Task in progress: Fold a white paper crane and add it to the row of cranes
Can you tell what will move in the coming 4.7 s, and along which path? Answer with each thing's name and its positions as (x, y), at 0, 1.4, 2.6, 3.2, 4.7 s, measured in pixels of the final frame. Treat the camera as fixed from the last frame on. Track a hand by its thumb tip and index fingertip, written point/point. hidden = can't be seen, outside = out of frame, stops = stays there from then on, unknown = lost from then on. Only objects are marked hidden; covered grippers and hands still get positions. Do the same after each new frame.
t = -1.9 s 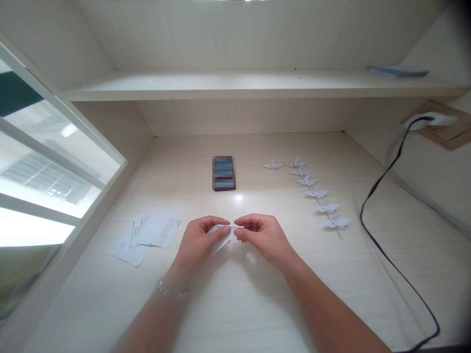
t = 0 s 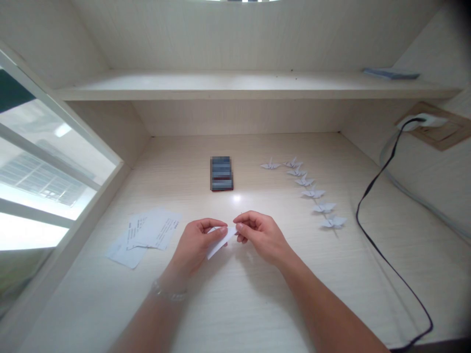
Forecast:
partly folded white paper: (222, 240) (224, 242) (222, 243) (222, 238) (217, 227)
left hand: (229, 229)/(228, 228) (231, 232)/(232, 230) (229, 231)/(228, 227) (228, 228)/(222, 220) (224, 226)/(215, 213)
right hand: (237, 225)/(234, 224) (234, 232)/(232, 230) (231, 233)/(229, 233) (232, 231)/(232, 235) (238, 226)/(240, 234)

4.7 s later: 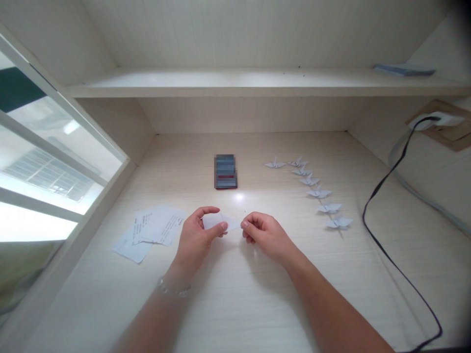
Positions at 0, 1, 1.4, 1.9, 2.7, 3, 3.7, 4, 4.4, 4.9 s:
partly folded white paper: (221, 225) (223, 227) (224, 231) (226, 234) (231, 238) (218, 228) (221, 229) (220, 222) (226, 226) (228, 229)
left hand: (228, 224)/(219, 211) (232, 228)/(227, 217) (230, 226)/(226, 219) (231, 224)/(226, 218) (234, 226)/(226, 216) (217, 216)/(205, 208) (222, 218)/(211, 210) (218, 215)/(210, 206) (226, 217)/(218, 207) (227, 219)/(220, 209)
right hand: (242, 224)/(244, 232) (239, 225)/(241, 232) (237, 226)/(238, 233) (236, 227)/(237, 233) (238, 231)/(239, 236) (245, 236)/(243, 240) (244, 235)/(242, 239) (242, 222)/(243, 226) (242, 219)/(242, 222) (244, 225)/(241, 230)

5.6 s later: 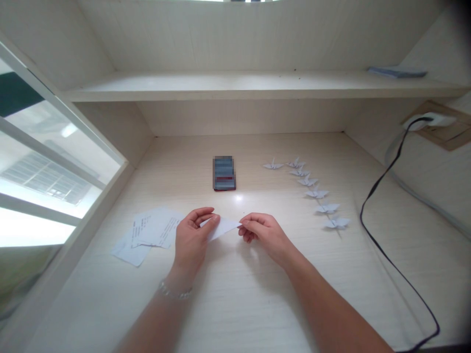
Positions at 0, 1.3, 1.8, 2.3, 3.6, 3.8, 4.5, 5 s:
partly folded white paper: (222, 227) (234, 237) (237, 228) (234, 233) (233, 233) (233, 235) (231, 242) (230, 241)
left hand: (219, 217)/(213, 210) (234, 227)/(234, 229) (232, 229)/(233, 227) (231, 228)/(232, 227) (229, 228)/(230, 226) (230, 229)/(232, 227) (230, 231)/(232, 230) (230, 229)/(231, 225)
right hand: (244, 223)/(239, 229) (241, 223)/(243, 223) (244, 222)/(242, 224) (242, 231)/(236, 225) (250, 214)/(242, 215) (241, 229)/(236, 227) (245, 232)/(237, 228) (237, 231)/(235, 230)

